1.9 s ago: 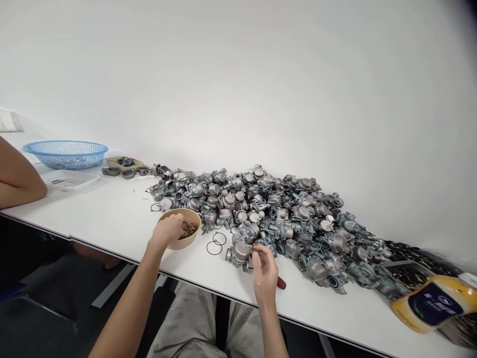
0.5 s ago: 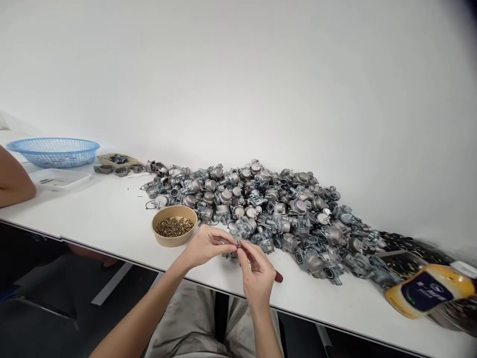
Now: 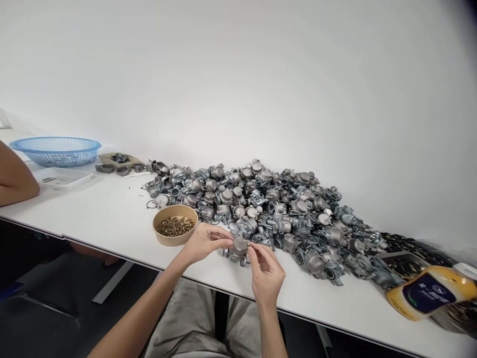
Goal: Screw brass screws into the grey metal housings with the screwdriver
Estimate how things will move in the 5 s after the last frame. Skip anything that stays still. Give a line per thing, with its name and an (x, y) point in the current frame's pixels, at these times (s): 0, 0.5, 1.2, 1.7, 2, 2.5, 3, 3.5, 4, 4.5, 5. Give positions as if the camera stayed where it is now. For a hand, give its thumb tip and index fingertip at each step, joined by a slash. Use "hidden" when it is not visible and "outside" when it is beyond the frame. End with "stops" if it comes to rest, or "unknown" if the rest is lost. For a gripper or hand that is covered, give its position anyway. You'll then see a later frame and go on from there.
small brass screw: (233, 242) (232, 250) (232, 251) (233, 251) (233, 251) (232, 252) hidden hidden hidden hidden hidden
left hand: (233, 244)/(234, 243) (233, 248)/(236, 254) (231, 251)/(237, 254) (232, 252)/(238, 255) (232, 252)/(237, 253) (233, 255)/(234, 251) (242, 261)/(242, 234) (240, 262)/(243, 238) stops

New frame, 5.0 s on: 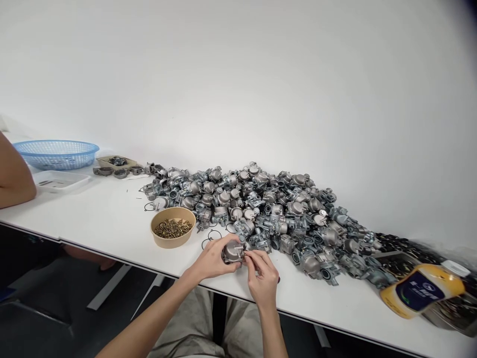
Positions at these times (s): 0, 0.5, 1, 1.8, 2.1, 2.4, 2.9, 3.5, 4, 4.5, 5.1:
grey metal housing: (233, 253) (232, 253) (232, 252) (224, 254) (231, 250) (232, 251) (231, 250) (227, 246) (226, 245) (226, 247) (224, 251)
red-handled screwdriver: (279, 279) (279, 279) (279, 279) (279, 279) (279, 279) (261, 267) (272, 256) (271, 261) (264, 260) (256, 264) (272, 272)
left hand: (237, 264)/(239, 243) (240, 264)/(239, 242) (240, 265)/(240, 242) (237, 264)/(237, 243) (238, 268)/(239, 242) (238, 267)/(237, 236) (238, 264)/(235, 242) (231, 257)/(229, 238) (232, 258)/(227, 239) (232, 261)/(229, 241) (224, 274)/(229, 239)
right hand: (250, 258)/(244, 253) (251, 260)/(241, 253) (251, 262)/(239, 253) (181, 213)/(181, 211) (249, 228)/(249, 230) (262, 273)/(261, 265) (275, 260)/(279, 256) (280, 263)/(283, 263) (269, 264)/(272, 263) (245, 262)/(241, 245) (235, 259)/(230, 239)

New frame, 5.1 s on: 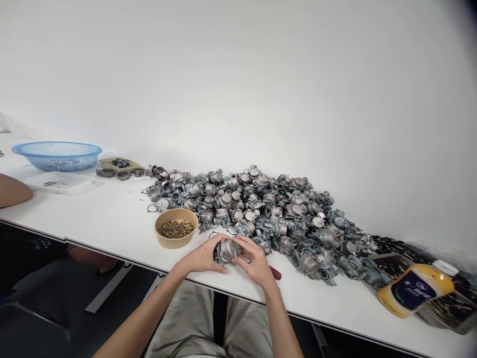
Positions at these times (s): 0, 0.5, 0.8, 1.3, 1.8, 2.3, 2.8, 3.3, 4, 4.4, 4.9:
red-handled screwdriver: (274, 271) (274, 271) (274, 271) (274, 271) (274, 271) (274, 271) (261, 267) (267, 261) (268, 267) stops
left hand: (227, 273)/(231, 240) (229, 267)/(234, 238) (230, 268)/(232, 243) (230, 265)/(230, 240) (232, 252)/(224, 238) (236, 256)/(226, 235) (232, 257)/(225, 239) (229, 264)/(227, 241) (230, 273)/(231, 248) stops
right hand: (237, 258)/(232, 239) (238, 257)/(235, 239) (237, 260)/(232, 242) (236, 259)/(232, 241) (235, 257)/(239, 247) (241, 254)/(237, 251) (249, 265)/(244, 257) (276, 263)/(272, 261) (283, 264)/(280, 263) stops

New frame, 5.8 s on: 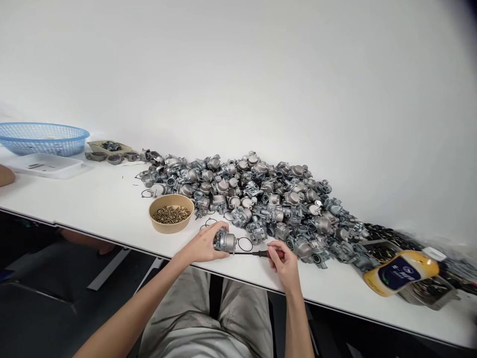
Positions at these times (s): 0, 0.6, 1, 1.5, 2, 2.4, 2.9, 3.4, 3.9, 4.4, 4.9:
red-handled screwdriver: (262, 254) (261, 252) (261, 254) (261, 255) (259, 252) (261, 254) (261, 253) (261, 256) (272, 250) (268, 251) (267, 249)
left hand: (227, 255)/(228, 232) (229, 254)/(227, 232) (226, 256)/(227, 231) (225, 256)/(226, 231) (224, 255)/(226, 232) (224, 255)/(227, 231) (225, 254)/(226, 231) (224, 254)/(227, 230) (227, 256)/(233, 236) stops
right hand: (270, 248)/(268, 247) (268, 250)/(268, 247) (268, 250)/(268, 251) (270, 247)/(267, 250) (267, 252)/(267, 248) (268, 251)/(267, 252) (269, 249)/(268, 253) (266, 254)/(267, 255) (284, 252)/(284, 253) (278, 252)/(278, 251) (276, 251)/(276, 247)

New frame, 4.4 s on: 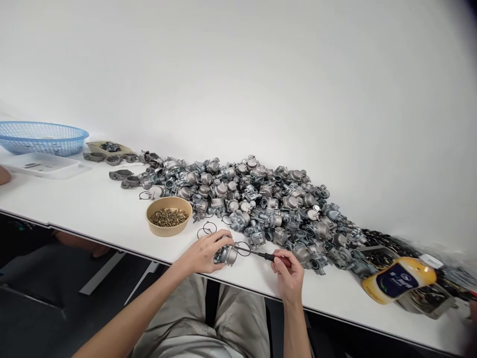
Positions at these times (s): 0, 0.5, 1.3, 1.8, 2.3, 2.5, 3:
right hand: (277, 258)/(276, 257) (274, 257)/(274, 253) (273, 255)/(272, 253) (274, 255)/(270, 254) (271, 255)/(269, 251) (270, 258)/(269, 254) (268, 256)/(267, 263)

